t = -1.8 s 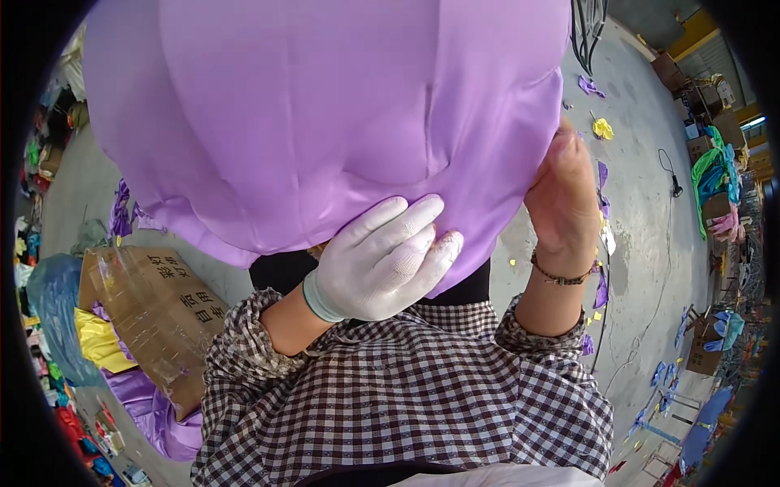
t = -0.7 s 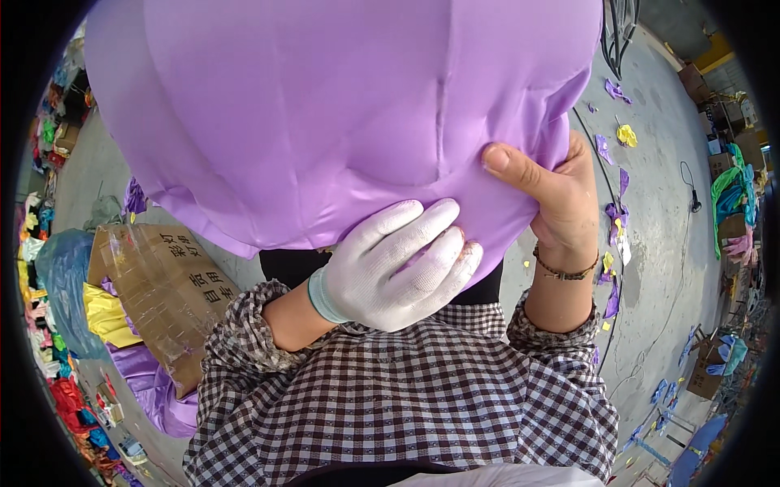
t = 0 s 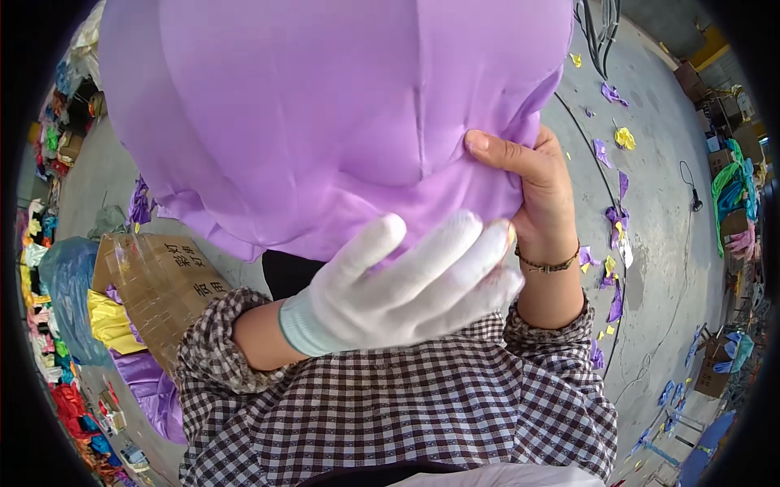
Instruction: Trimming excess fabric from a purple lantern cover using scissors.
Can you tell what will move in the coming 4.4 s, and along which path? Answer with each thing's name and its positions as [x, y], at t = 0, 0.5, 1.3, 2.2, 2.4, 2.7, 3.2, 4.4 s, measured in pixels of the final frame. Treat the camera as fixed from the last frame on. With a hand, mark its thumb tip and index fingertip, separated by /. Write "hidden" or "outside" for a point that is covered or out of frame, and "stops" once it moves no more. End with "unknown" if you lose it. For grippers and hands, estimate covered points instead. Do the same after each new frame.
left hand: [467, 302]/[499, 277] [483, 187]/[499, 156] [492, 211]/[502, 186] [480, 229]/[493, 189] [478, 226]/[493, 189] stops
right hand: [473, 141]/[463, 121] [561, 129]/[541, 101] [463, 88]/[464, 83] [469, 111]/[462, 87] [483, 90]/[487, 72] [501, 83]/[519, 73] [523, 117]/[546, 100] [472, 108]/[476, 132]

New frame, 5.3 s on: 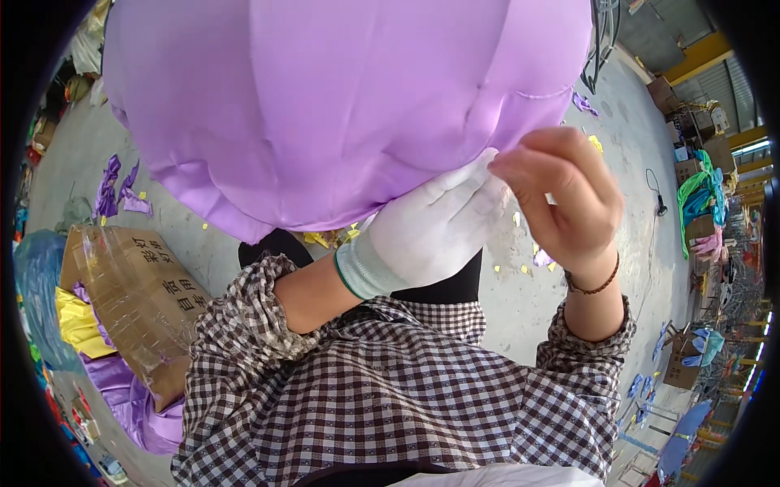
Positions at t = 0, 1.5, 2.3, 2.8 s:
purple satin lantern cover: [341, 107] [338, 100] [387, 39] [387, 39]
left hand: [478, 223]/[492, 187] [490, 211]/[493, 188] [336, 302]/[334, 293] [285, 253]/[277, 256]
right hand: [508, 171]/[508, 157] [584, 125]/[590, 109] [350, 293]/[355, 288] [375, 300]/[368, 297]

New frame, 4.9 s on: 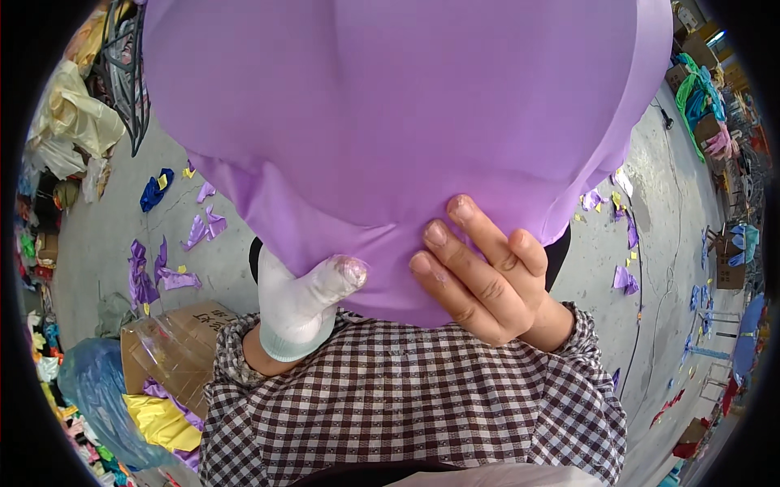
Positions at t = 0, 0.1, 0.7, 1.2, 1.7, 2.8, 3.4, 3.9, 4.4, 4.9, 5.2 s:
purple satin lantern cover: [408, 134] [403, 135] [390, 136] [393, 126] [414, 132] [406, 138] [423, 149] [424, 155] [413, 156] [406, 156] [402, 155]
left hand: [347, 269]/[336, 187] [345, 267]/[320, 182] [349, 252]/[315, 176] [430, 264]/[421, 223] [451, 218]/[452, 199] [438, 243]/[437, 208] [406, 283]/[405, 251] [402, 338]/[416, 270] [402, 378]/[456, 287] [376, 377]/[403, 238] [360, 366]/[359, 233]
right hand: [431, 258]/[416, 251] [432, 257]/[420, 253] [433, 237]/[422, 242] [422, 305]/[416, 294] [465, 294]/[496, 297] [492, 211]/[496, 206] [497, 381]/[522, 332] [460, 249]/[464, 241] [459, 242]/[469, 234] [449, 240]/[460, 239] [454, 247]/[465, 262]

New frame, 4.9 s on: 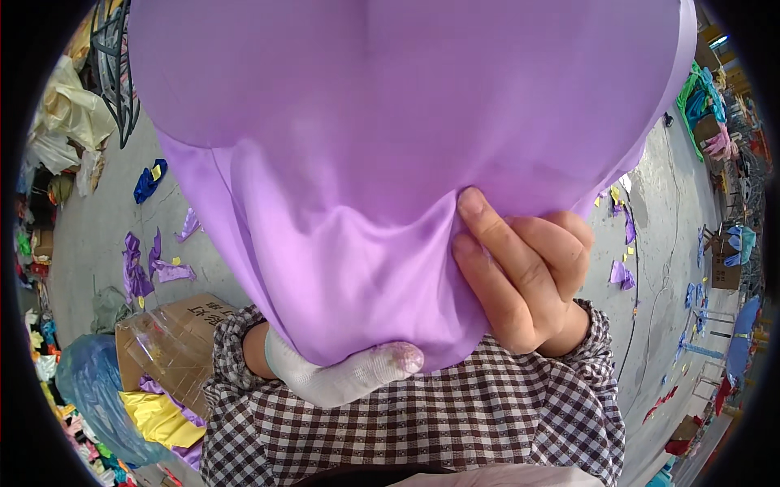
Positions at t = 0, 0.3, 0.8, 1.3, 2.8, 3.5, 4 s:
purple satin lantern cover: [405, 146] [410, 145] [411, 140] [421, 132] [405, 128] [395, 112] [404, 118]
left hand: [385, 384]/[414, 236] [366, 371]/[366, 231] [375, 309]/[371, 234] [401, 256]/[400, 208] [260, 236]/[279, 197] [265, 199]/[233, 141] [249, 203]/[232, 152]
right hand: [462, 238]/[475, 238] [466, 245]/[480, 262] [454, 232]/[467, 242] [454, 234]/[467, 247] [451, 235]/[465, 250] [449, 232]/[457, 250] [439, 255]/[447, 270]

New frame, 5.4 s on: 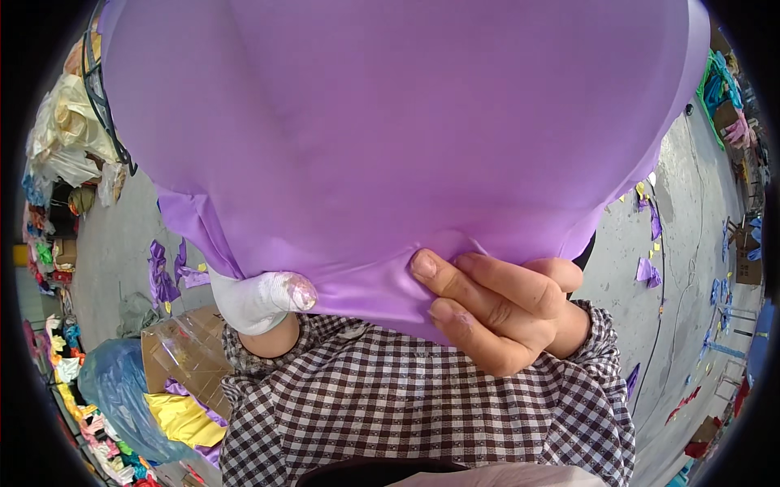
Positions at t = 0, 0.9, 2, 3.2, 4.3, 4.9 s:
purple satin lantern cover: [400, 146] [397, 148] [396, 144] [410, 141] [351, 120] [334, 139]
left hand: [297, 292]/[261, 183] [323, 279]/[292, 188] [387, 260]/[364, 215] [400, 266]/[332, 172] [356, 246]/[355, 173] [362, 246]/[367, 184]
right hand: [436, 295]/[450, 301] [448, 276]/[447, 285] [438, 289]/[440, 296] [491, 224]/[496, 224] [386, 305]/[417, 306] [356, 164]/[378, 185]

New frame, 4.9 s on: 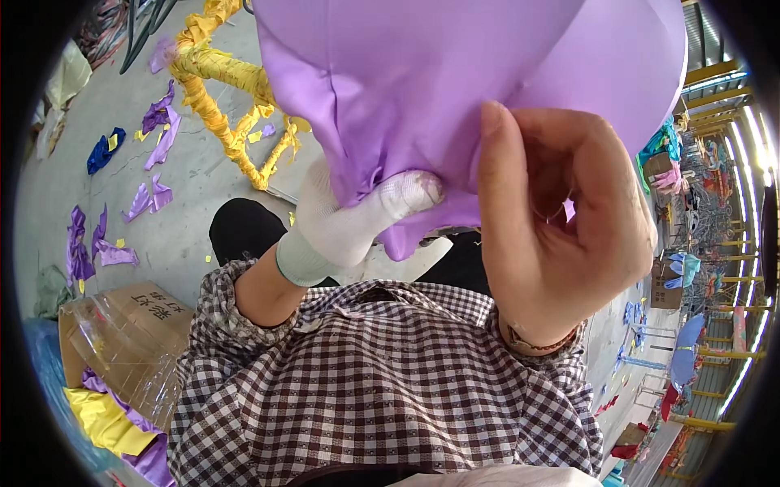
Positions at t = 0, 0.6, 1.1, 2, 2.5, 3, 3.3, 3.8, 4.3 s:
purple satin lantern cover: [457, 88] [470, 102] [467, 91] [461, 71] [459, 67] [463, 72] [465, 73] [469, 65] [452, 46]
left hand: [430, 187]/[435, 138] [432, 175]/[440, 142] [300, 212]/[334, 188] [330, 147]/[352, 141] [401, 128]/[393, 84] [388, 113]/[373, 82] [403, 138]/[389, 90] [399, 138]/[399, 107] [351, 108]/[358, 90]
right hand: [497, 110]/[514, 128] [476, 155]/[492, 179] [362, 232]/[374, 205] [384, 231]/[367, 223] [379, 229]/[365, 220] [385, 223]/[366, 211] [385, 223]/[370, 211] [388, 295]/[376, 275] [408, 140]/[413, 128]

